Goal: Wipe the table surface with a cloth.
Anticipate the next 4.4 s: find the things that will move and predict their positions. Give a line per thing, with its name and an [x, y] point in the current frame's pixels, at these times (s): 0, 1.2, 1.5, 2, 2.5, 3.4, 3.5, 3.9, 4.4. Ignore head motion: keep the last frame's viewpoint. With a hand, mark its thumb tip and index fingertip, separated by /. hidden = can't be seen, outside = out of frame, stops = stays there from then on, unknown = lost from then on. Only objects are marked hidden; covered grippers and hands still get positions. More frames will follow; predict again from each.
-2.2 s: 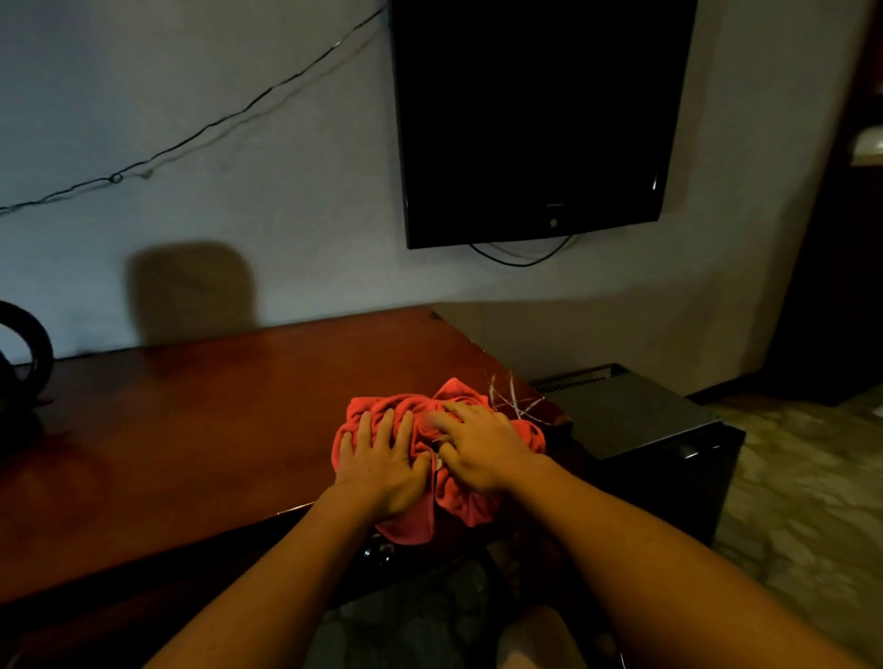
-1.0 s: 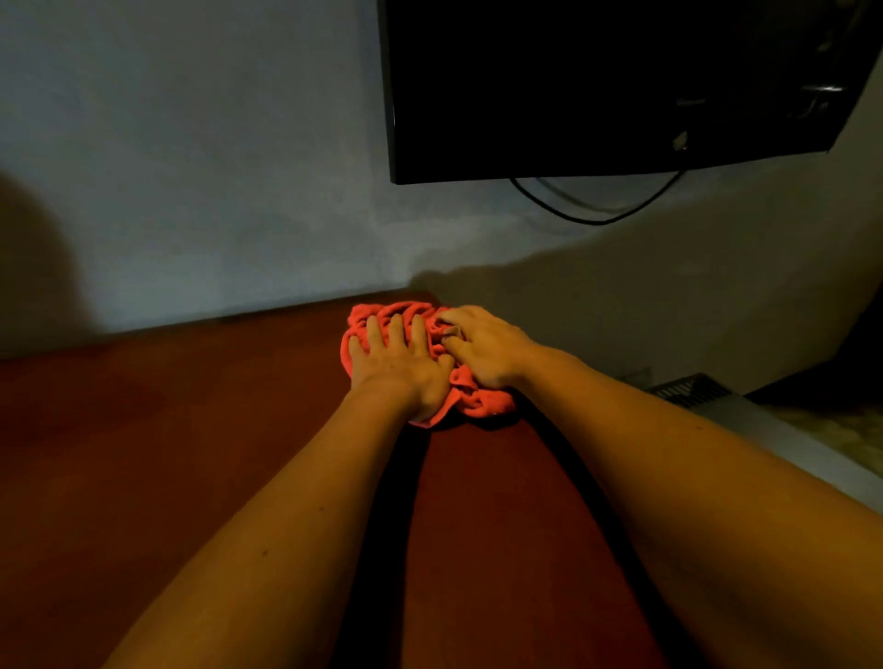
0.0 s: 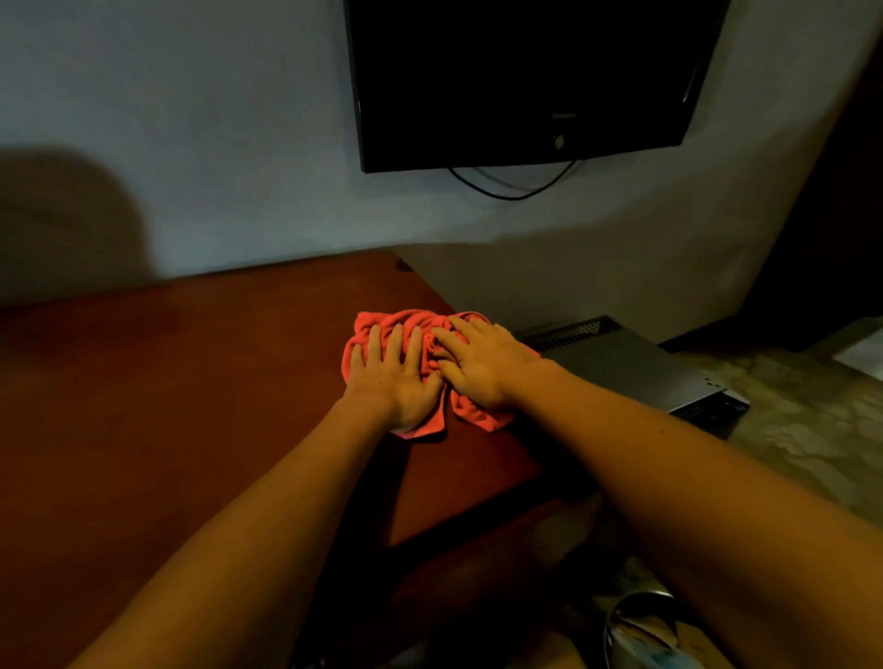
red cloth: [430, 368] [497, 529] [552, 499] [545, 455] [517, 401] [583, 529] [588, 540] [565, 461] [431, 464]
left hand: [441, 369]/[417, 325] [487, 494]/[480, 426] [550, 473]/[535, 411] [546, 425]/[531, 376] [516, 374]/[506, 339] [606, 505]/[601, 448] [605, 504]/[599, 465] [493, 396]/[537, 419] [362, 422]/[410, 403]
right hand: [440, 361]/[435, 326] [523, 536]/[521, 491] [571, 489]/[575, 444] [559, 428]/[563, 411] [523, 381]/[529, 367] [596, 485]/[594, 454] [605, 489]/[608, 458] [619, 353]/[602, 391] [473, 378]/[445, 357]

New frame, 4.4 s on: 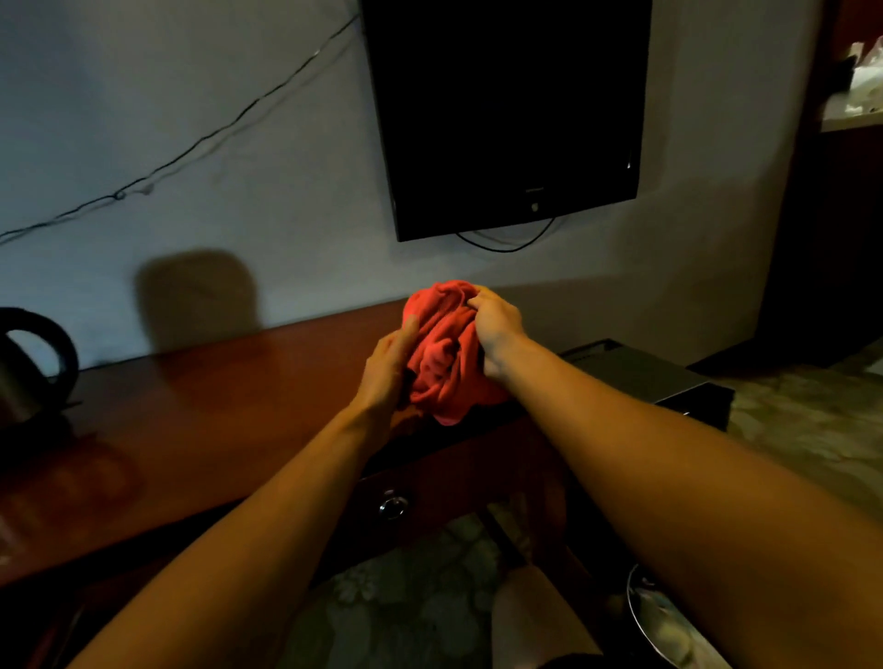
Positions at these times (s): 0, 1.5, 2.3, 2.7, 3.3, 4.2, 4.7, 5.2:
red cloth: [446, 350] [218, 437] [63, 476] [244, 409] [421, 371] [423, 401] [277, 450] [167, 479]
left hand: [411, 315]/[434, 328] [230, 469]/[228, 425] [57, 475]/[60, 449] [251, 434]/[247, 411] [428, 389]/[422, 373] [416, 399]/[416, 410] [262, 448]/[285, 436] [154, 476]/[163, 456]
right hand: [463, 309]/[447, 294] [216, 472]/[227, 411] [50, 533]/[63, 460] [231, 445]/[232, 406] [417, 392]/[416, 357] [406, 420]/[419, 386] [260, 471]/[275, 418] [167, 511]/[176, 452]

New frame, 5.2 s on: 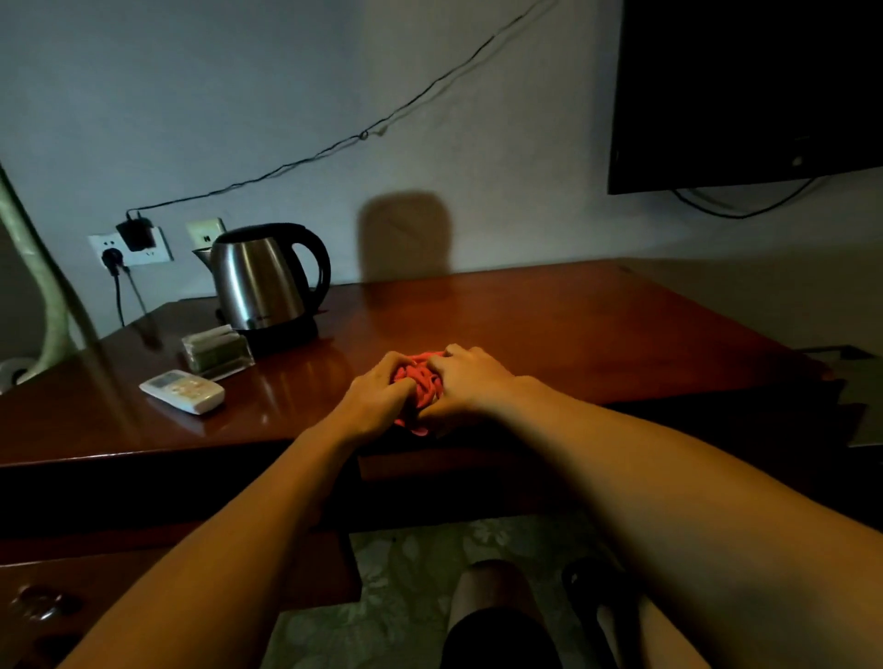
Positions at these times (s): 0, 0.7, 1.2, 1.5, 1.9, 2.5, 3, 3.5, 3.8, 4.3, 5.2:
red cloth: [418, 386] [463, 285] [501, 222] [481, 215] [464, 219] [410, 223] [398, 240] [400, 248] [395, 248] [392, 235] [392, 212]
left hand: [414, 380]/[416, 366] [434, 294]/[394, 294] [497, 255]/[496, 260] [491, 256]/[451, 247] [470, 275]/[448, 238] [404, 281]/[396, 232] [408, 282]/[394, 269] [394, 293]/[373, 274] [379, 285]/[361, 275] [387, 292]/[356, 273] [321, 311]/[281, 311]
right hand: [419, 414]/[419, 366] [473, 295]/[455, 289] [494, 235]/[480, 232] [497, 242]/[493, 236] [445, 275]/[447, 267] [413, 270]/[404, 243] [411, 275]/[410, 269] [398, 298]/[387, 276] [389, 296]/[379, 274] [394, 297]/[381, 262] [338, 297]/[341, 263]

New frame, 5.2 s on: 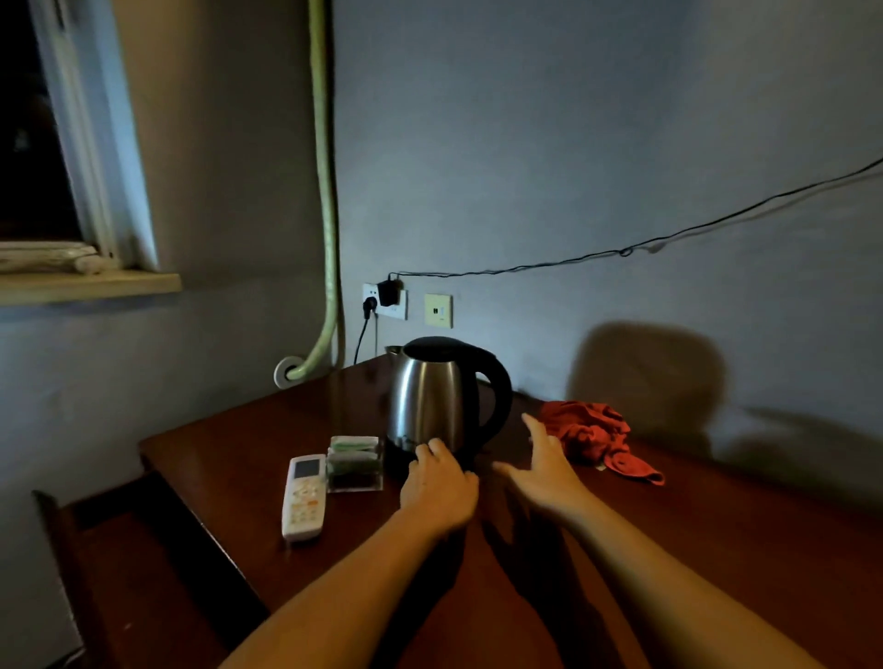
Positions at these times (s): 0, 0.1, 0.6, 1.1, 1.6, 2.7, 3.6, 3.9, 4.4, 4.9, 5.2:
steel electric kettle: [435, 396] [435, 396] [437, 399] [442, 398] [504, 387] [570, 434] [580, 436] [598, 439] [666, 434] [818, 453] outside
black round kettle base: [430, 459] [430, 459] [430, 459] [430, 459] [453, 457] [479, 462] [486, 475] [498, 493] [555, 497] [678, 523] [744, 521]
left hand: [467, 469]/[430, 444] [454, 470]/[409, 446] [461, 464]/[382, 425] [452, 476]/[388, 434] [452, 455]/[424, 435] [489, 461]/[460, 436] [459, 466]/[440, 447] [462, 468]/[461, 472] [507, 471]/[519, 468] [629, 493]/[644, 493] [693, 494]/[709, 499]
right hand: [493, 463]/[521, 412] [484, 447]/[518, 403] [486, 412]/[510, 386] [505, 414]/[514, 383] [572, 404]/[581, 376] [648, 447]/[650, 416] [661, 457]/[661, 421] [688, 462]/[685, 430] [788, 477]/[798, 438] outside outside

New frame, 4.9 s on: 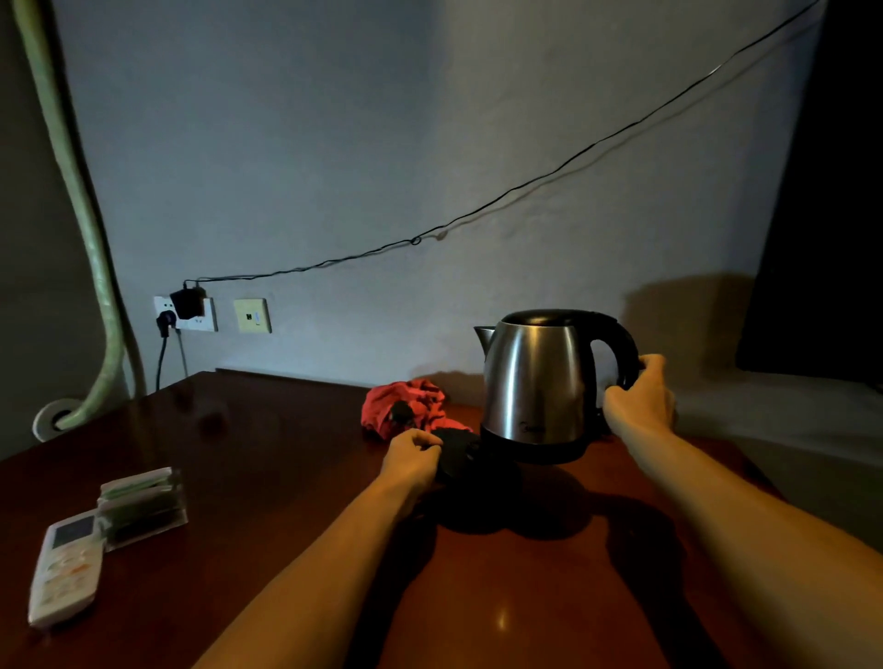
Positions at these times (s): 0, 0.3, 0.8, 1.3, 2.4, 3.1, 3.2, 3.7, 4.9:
steel electric kettle: [541, 382] [589, 384] [591, 395] [591, 394] [541, 373] [524, 375] stops
black round kettle base: [466, 463] [514, 447] [523, 443] [517, 424] [533, 437] [526, 438] [524, 440] [526, 442] [511, 441]
left hand: [434, 451]/[442, 447] [483, 437]/[493, 438] [548, 475]/[522, 444] [533, 450]/[510, 417] [552, 405]/[507, 367] [532, 412]/[494, 381] [531, 414]/[493, 384] [524, 424]/[486, 394] [315, 467]/[293, 428]
right hand: [625, 397]/[631, 370] [677, 405]/[684, 378] [666, 407]/[677, 384] [660, 401]/[671, 380] [608, 393]/[617, 366] [581, 393]/[590, 366] [578, 396]/[590, 367] [577, 409]/[596, 386] [359, 512]/[365, 437]

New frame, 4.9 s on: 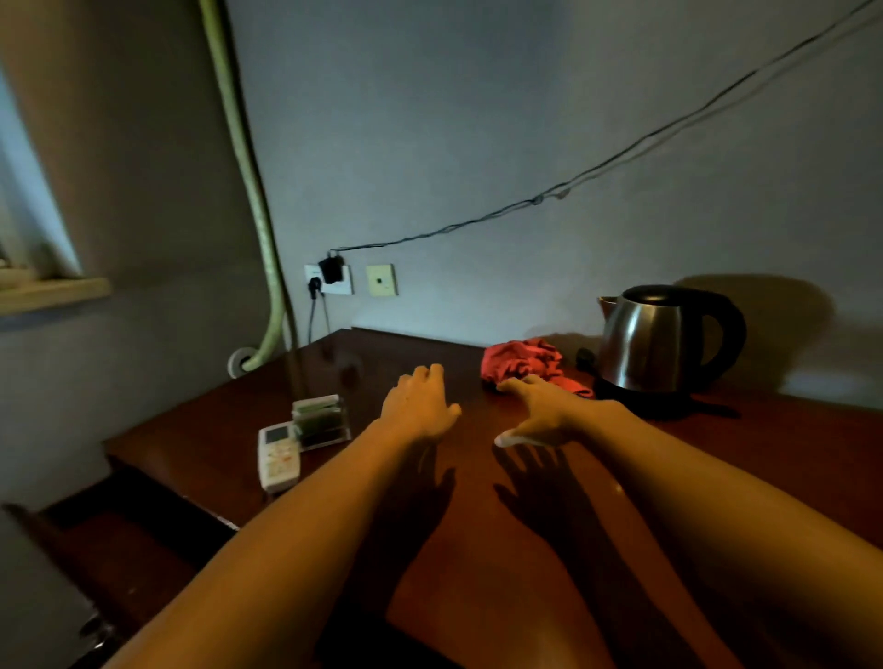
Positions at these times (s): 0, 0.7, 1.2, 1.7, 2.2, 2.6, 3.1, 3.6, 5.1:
white remote control: [279, 457] [279, 457] [273, 445] [297, 429] [371, 409] [463, 404] [605, 413] [724, 433] [774, 430]
clear holder with tea packets: [320, 422] [320, 422] [320, 423] [371, 404] [445, 392] [535, 390] [696, 405] [825, 432] [881, 450]
left hand: [453, 401]/[433, 368] [315, 452]/[258, 421] [295, 449]/[258, 425] [317, 431]/[278, 404] [397, 415]/[358, 379] [486, 413]/[456, 380] [630, 426]/[594, 393] [753, 443]/[705, 400] [797, 462]/[778, 410]
right hand: [492, 441]/[494, 381] [327, 458]/[345, 394] [318, 442]/[334, 400] [381, 417]/[382, 382] [452, 404]/[461, 372] [542, 405]/[553, 367] [700, 424]/[705, 387] [837, 454]/[842, 417] [882, 468]/outside

